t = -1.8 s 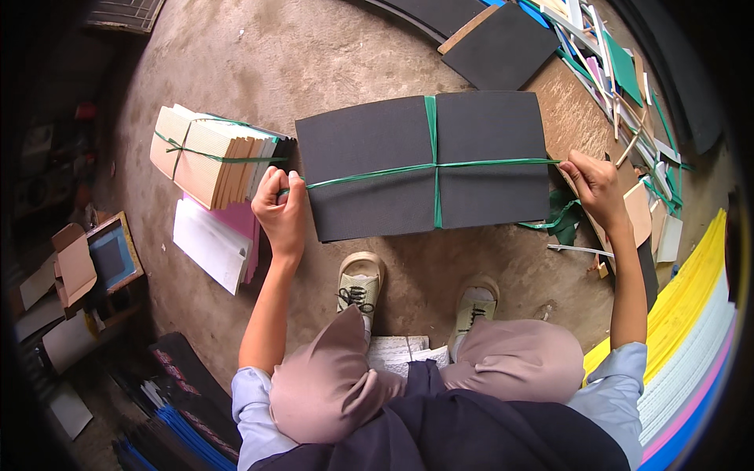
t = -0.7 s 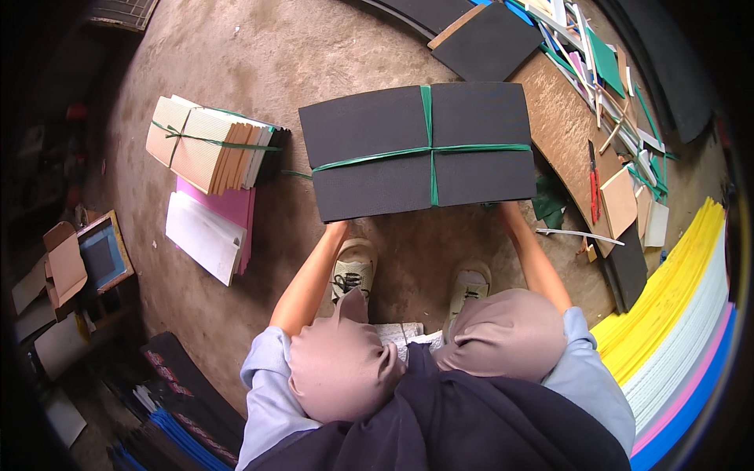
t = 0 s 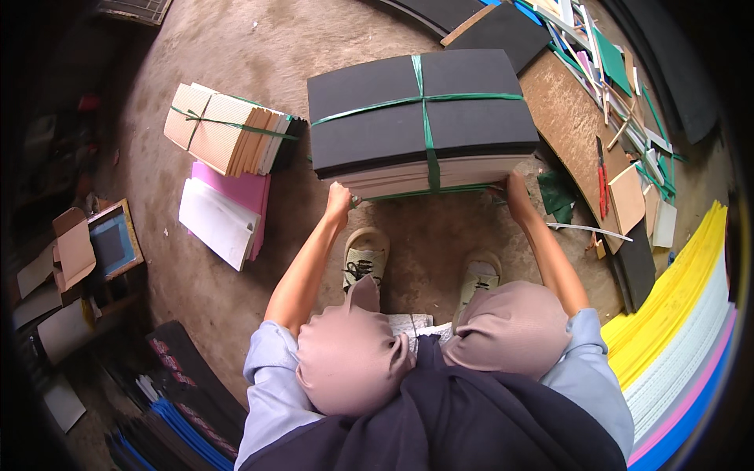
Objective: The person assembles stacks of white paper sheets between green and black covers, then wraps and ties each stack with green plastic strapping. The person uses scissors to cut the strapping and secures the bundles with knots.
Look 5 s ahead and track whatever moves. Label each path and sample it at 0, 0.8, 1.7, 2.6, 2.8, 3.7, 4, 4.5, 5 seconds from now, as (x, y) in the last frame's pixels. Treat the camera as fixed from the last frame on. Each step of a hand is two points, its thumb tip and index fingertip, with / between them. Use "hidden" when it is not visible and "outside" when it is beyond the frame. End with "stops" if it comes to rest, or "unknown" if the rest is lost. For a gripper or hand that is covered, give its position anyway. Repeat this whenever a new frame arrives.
stack of white sheets with green and black covers: (422, 125) (404, 113) (412, 157) (408, 165) stops
green plastic strapping: (424, 99) (411, 110) (423, 155) (430, 156) (417, 153) (423, 151) (413, 162) stops
left hand: (351, 176)/(358, 179) (342, 183)/(337, 185) (319, 124)/(310, 126) (385, 125)/(380, 139) (375, 124)/(370, 134) (385, 138)/(378, 147) (412, 167)/(393, 164) (421, 161)/(398, 155) (415, 162)/(398, 160)
right hand: (505, 162)/(489, 163) (481, 174)/(493, 146) (507, 128)/(513, 155) (468, 115)/(474, 124) (455, 118)/(462, 125) (458, 124)/(457, 138) (441, 162)/(439, 166) (430, 157)/(424, 146) (427, 156)/(426, 143)

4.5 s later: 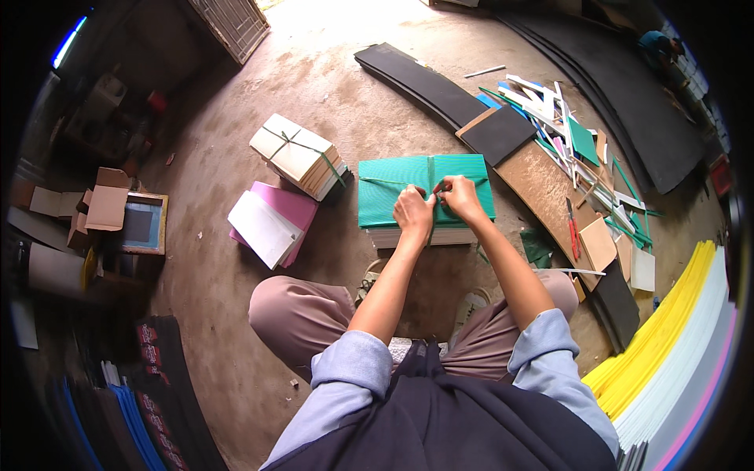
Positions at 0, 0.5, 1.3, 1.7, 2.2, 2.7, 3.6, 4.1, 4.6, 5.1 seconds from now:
green plastic strapping: (431, 193) (428, 195) (430, 193) (431, 191) (435, 189) (433, 178) (432, 192) (435, 195) (431, 193) (435, 186)
left hand: (433, 196)/(419, 192) (429, 196)/(419, 194) (430, 193)/(424, 192) (426, 191)/(416, 190) (422, 174)/(418, 179) (406, 165)/(415, 165) (419, 177)/(416, 176) (422, 176)/(422, 175) (411, 173)/(410, 170) (431, 182)/(425, 181)
right hand: (438, 196)/(435, 189) (437, 195)/(437, 187) (435, 187)/(444, 185) (435, 188)/(440, 182) (454, 192)/(454, 180) (436, 158)/(431, 165) (463, 152)/(478, 149) (428, 189)/(445, 195) (428, 194)/(435, 193) (441, 178)/(440, 187)

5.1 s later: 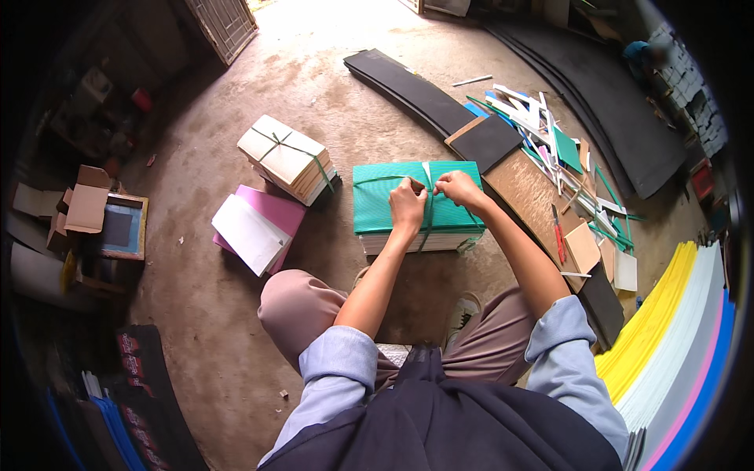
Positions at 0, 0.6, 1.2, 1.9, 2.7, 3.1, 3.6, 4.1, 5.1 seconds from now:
green plastic strapping: (430, 192) (435, 191) (431, 189) (427, 192) (425, 200) (425, 197) (415, 192) (413, 194) (420, 191)
left hand: (427, 188)/(421, 187) (434, 185)/(420, 180) (413, 183)/(413, 187) (426, 187)/(417, 189) (422, 194)/(421, 192) (422, 188)/(424, 193) (411, 189)/(410, 193) (408, 196)/(400, 196) (415, 192)/(412, 188)
right hand: (437, 184)/(435, 193) (449, 190)/(458, 188) (437, 173)/(439, 171) (440, 196)/(444, 197) (424, 189)/(428, 184) (410, 159)/(412, 150) (423, 193)/(417, 187) (419, 191)/(415, 188) (427, 192)/(426, 186)

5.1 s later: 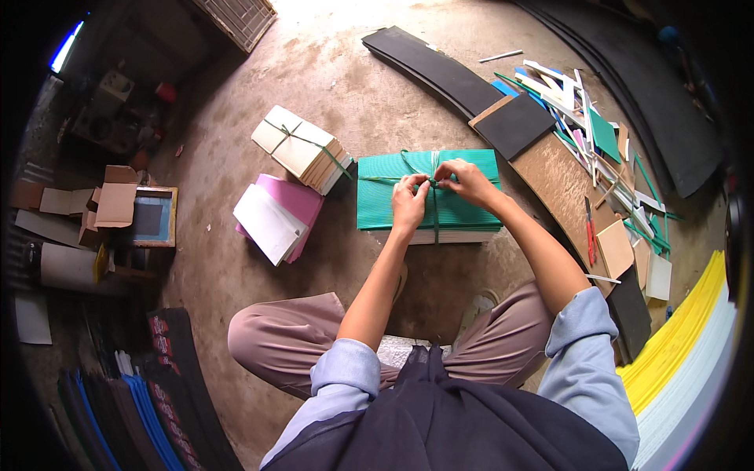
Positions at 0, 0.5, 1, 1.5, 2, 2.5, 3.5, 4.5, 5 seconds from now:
left hand: (428, 183)/(426, 178) (430, 183)/(428, 180) (431, 181)/(431, 181) (431, 182)/(430, 181) (436, 180)/(435, 181) (435, 179)/(433, 180) (431, 201)/(425, 205) (415, 231)/(414, 220) (417, 230)/(409, 215)
right hand: (440, 184)/(440, 177) (442, 185)/(442, 178) (440, 180)/(444, 176) (449, 175)/(451, 184) (503, 164)/(523, 172) (461, 180)/(479, 152) (439, 135)/(447, 150) (449, 176)/(462, 184) (455, 179)/(469, 191)

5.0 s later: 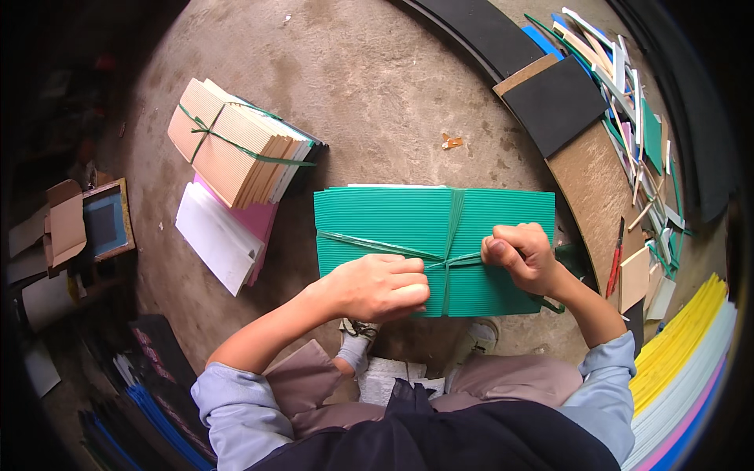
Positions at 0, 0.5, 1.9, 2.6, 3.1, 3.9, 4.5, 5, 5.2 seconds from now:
green plastic strapping: (447, 263) (447, 247) (437, 229) (454, 235) (449, 221) (454, 224) (450, 219) (448, 231) (453, 233)
left hand: (414, 309)/(403, 298) (419, 249)/(411, 236) (434, 174)/(427, 163) (450, 240)/(444, 221) (445, 225)/(439, 214) (448, 235)/(445, 215) (435, 221)/(429, 205) (399, 293)/(391, 288) (404, 308)/(399, 303)
right hand: (485, 244)/(502, 260) (512, 212)/(502, 219) (438, 243)/(440, 230) (468, 222)/(469, 209) (461, 228)/(462, 214) (462, 210)/(470, 200) (464, 210)/(470, 199) (468, 194)/(473, 186) (472, 182)/(479, 183)

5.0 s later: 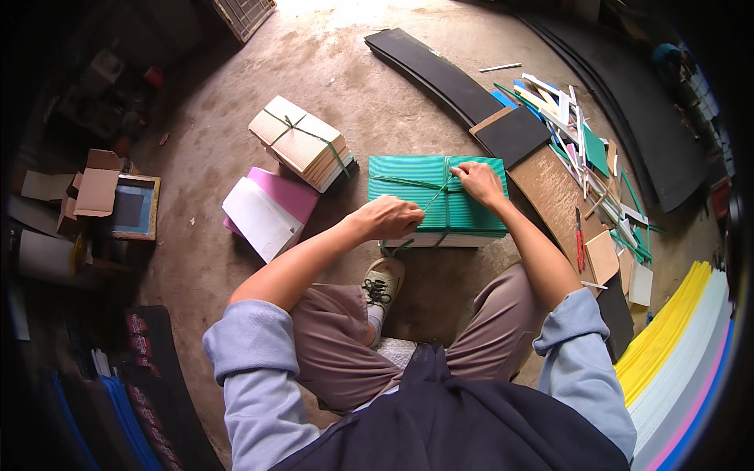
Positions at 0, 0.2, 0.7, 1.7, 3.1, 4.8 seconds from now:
green plastic strapping: (445, 187) (449, 190) (455, 188) (449, 188) (467, 164) (402, 169)
left hand: (417, 224)/(413, 219) (421, 237)/(418, 231) (449, 218)/(441, 217) (443, 213)/(433, 212) (446, 166)/(436, 151) (563, 244)/(559, 237)
right hand: (455, 169)/(458, 172) (457, 165)/(462, 171) (445, 157)/(441, 167) (450, 150)/(451, 165) (471, 159)/(477, 162) (561, 253)/(573, 244)

